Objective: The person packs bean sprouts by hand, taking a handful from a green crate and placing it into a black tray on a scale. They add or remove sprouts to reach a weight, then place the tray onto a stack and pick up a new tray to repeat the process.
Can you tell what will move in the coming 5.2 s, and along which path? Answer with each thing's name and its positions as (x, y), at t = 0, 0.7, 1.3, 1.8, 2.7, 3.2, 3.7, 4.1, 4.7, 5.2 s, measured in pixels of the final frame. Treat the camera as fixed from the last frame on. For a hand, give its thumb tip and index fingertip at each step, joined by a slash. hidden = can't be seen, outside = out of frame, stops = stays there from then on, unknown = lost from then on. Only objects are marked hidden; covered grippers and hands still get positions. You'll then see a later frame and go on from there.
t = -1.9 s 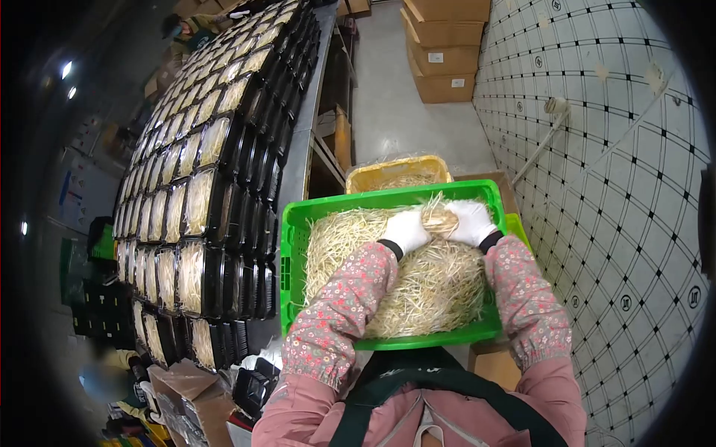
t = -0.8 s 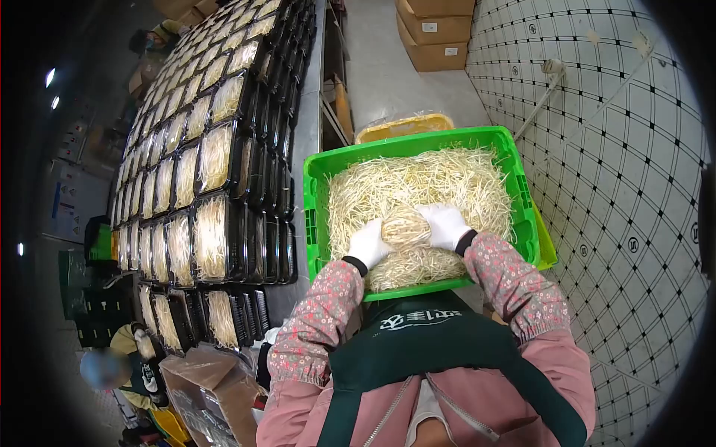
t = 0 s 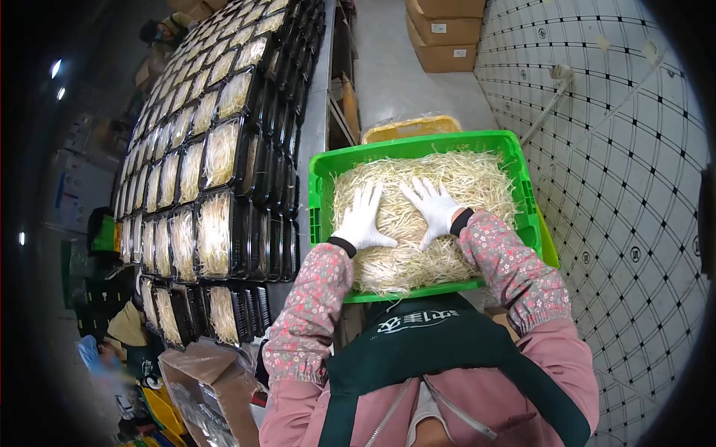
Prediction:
black plastic tray: (273, 362) (273, 362) (273, 362) (273, 362) (273, 362) (274, 363) (267, 378) (234, 429) outside outside
handful of bean sprouts: (401, 221) (403, 176) (378, 238) (383, 222) (369, 223) (384, 209) (377, 217) (276, 339) outside outside
left hand: (390, 241)/(379, 185) (382, 246)/(387, 217) (356, 246)/(358, 233) (301, 288)/(306, 273) (257, 393)/(251, 401) (269, 379)/(272, 381) (263, 399)/(261, 393) (251, 415)/(226, 422) outside outside
right hand: (425, 249)/(403, 187) (418, 187)/(419, 169) (377, 262)/(370, 201) (402, 222)/(399, 165) (385, 247)/(374, 186) (400, 228)/(385, 172) (396, 233)/(385, 191) (298, 329)/(271, 317) outside (279, 439)/(262, 436)

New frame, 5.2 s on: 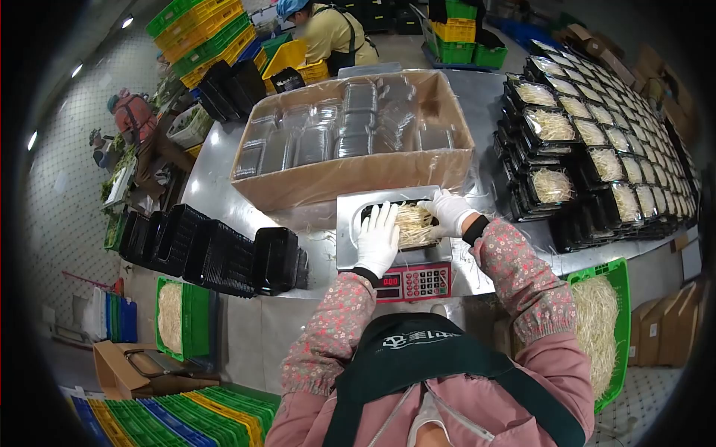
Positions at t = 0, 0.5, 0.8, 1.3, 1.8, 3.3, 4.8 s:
small bunch of loose bean sprouts: hidden (459, 194) (478, 212) (463, 198) hidden (478, 223) (478, 223)
left hand: (396, 230)/(392, 206) (390, 224)/(387, 204) (337, 223)/(333, 206) (401, 216)/(386, 196) (384, 226)/(394, 205) (350, 211)/(345, 192) (333, 250)/(332, 249)
right hand: (433, 232)/(426, 207) (468, 200)/(468, 196) (492, 213)/(492, 212) (473, 194)/(472, 189) (438, 232)/(427, 193) (462, 184)/(459, 180) (472, 214)/(470, 196)

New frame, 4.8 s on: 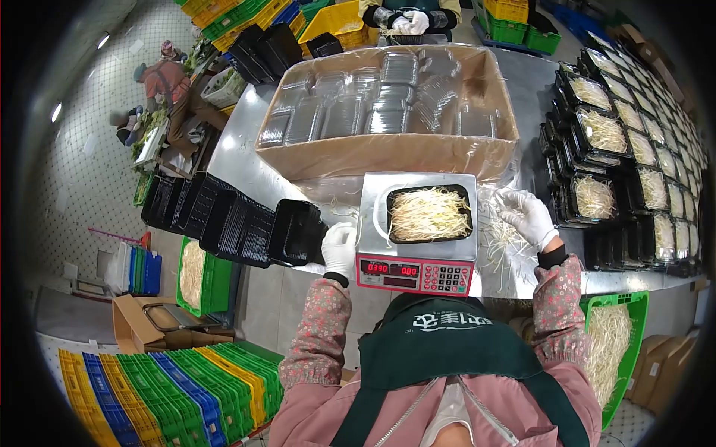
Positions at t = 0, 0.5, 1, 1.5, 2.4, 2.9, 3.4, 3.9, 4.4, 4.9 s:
black plastic tray: (430, 213) (430, 213) (430, 213) (433, 214) (429, 215) (432, 221) (433, 216) (430, 216) (430, 216) (483, 250)
handful of bean sprouts: (427, 213) (427, 213) (427, 213) (437, 213) (440, 216) (438, 220) (433, 216) (430, 217) (429, 216) (484, 249)
clear plastic lid: hidden hidden hidden hidden (466, 122) (501, 108) (435, 208) (430, 213) (429, 213) (484, 247)
left hand: (353, 231)/(352, 231) (343, 231)/(343, 226) (398, 237)/(387, 235) (415, 218)/(416, 200) (437, 212)/(433, 195) (425, 210)/(418, 191) (402, 199)/(397, 187) (397, 200)/(401, 191) (402, 247)/(402, 241) (443, 247)/(441, 237)
right hand: (505, 217)/(506, 196) (504, 219)/(504, 203) (503, 223)/(504, 208) (488, 205)/(487, 191) (470, 116)/(473, 110) (507, 85)/(504, 77) (465, 191)/(466, 178) (457, 190)/(458, 191) (469, 227)/(476, 224) (508, 252)/(513, 239)

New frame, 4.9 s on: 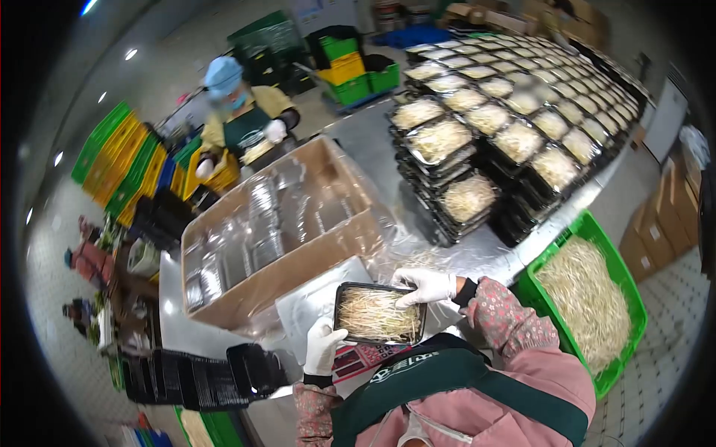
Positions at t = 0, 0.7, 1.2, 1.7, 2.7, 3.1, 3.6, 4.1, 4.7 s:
black plastic tray: (380, 314) (473, 181) stops
black plastic tray: (253, 369) (253, 369) (253, 369) (253, 369) (233, 358) (392, 239) (427, 259) stops
handful of bean sprouts: (379, 314) (474, 180) stops
clear plastic lid: (380, 312) (474, 180) stops
small bunch of loose bean sprouts: (408, 259) (408, 259) (410, 267) (412, 276) (410, 282) (413, 289) (413, 289) (413, 289) hidden
left hand: (345, 332)/(339, 325) (338, 315)/(340, 305) (326, 325)/(329, 318) (311, 341)/(311, 333) (243, 369)/(245, 379) (385, 282)/(386, 272) (481, 290)/(487, 257) (595, 314)/(600, 290) (614, 313)/(617, 296)
right hand: (397, 305)/(398, 291) (495, 197)/(492, 206) (424, 279)/(422, 263) (448, 260)/(458, 245) (412, 273)/(423, 253) (483, 317)/(507, 299) (596, 355)/(621, 347) (617, 307)/(627, 303) (611, 310)/(619, 305)

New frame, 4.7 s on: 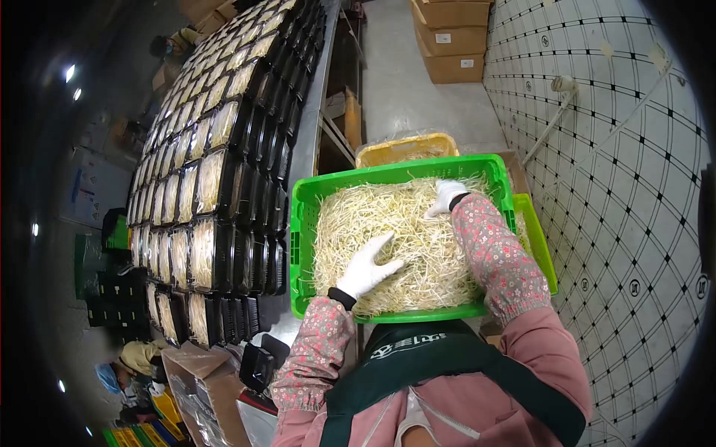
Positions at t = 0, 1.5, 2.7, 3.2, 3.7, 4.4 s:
handful of bean sprouts: hidden hidden (383, 251) (358, 260) (394, 233) (351, 261)
left hand: (401, 265)/(391, 235) (340, 240)/(323, 215) (348, 282)/(341, 271) (349, 288)/(344, 240) (357, 267)/(353, 250) (334, 276)/(333, 265)
right hand: (429, 215)/(441, 189) (357, 229)/(366, 198) (403, 246)/(397, 226) (378, 272)/(358, 220) (417, 237)/(418, 228) (349, 260)/(357, 219)

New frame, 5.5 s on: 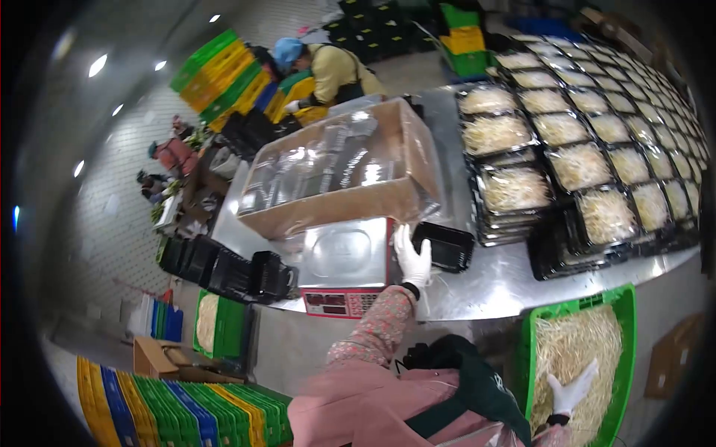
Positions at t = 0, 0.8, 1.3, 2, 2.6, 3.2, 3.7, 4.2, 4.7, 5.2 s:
black plastic tray: (443, 247) (425, 273) (349, 273) (314, 256) (320, 258) (319, 258) (319, 258) (323, 255) (325, 244) (330, 244)
handful of bean sprouts: (563, 374) (580, 367) (404, 279) (315, 255) (324, 257) (320, 258) (320, 258) (333, 254) (334, 243) (342, 243)
left hand: (426, 242)/(406, 226) (407, 253)/(398, 243) (391, 281)/(383, 257) (320, 265)/(312, 241) (323, 261)/(318, 243) (297, 259)/(290, 240) (297, 271)/(280, 243) (317, 256)/(317, 241) (316, 248)/(315, 227) (336, 252)/(330, 232)
right hand: (555, 382)/(597, 359) (587, 363)/(613, 339) (415, 273)/(421, 246) (328, 270)/(321, 246) (356, 265)/(363, 256) (400, 234)/(404, 230) (379, 258)/(379, 218) (352, 255)/(357, 253) (413, 251)/(417, 231) (359, 244)/(365, 239)

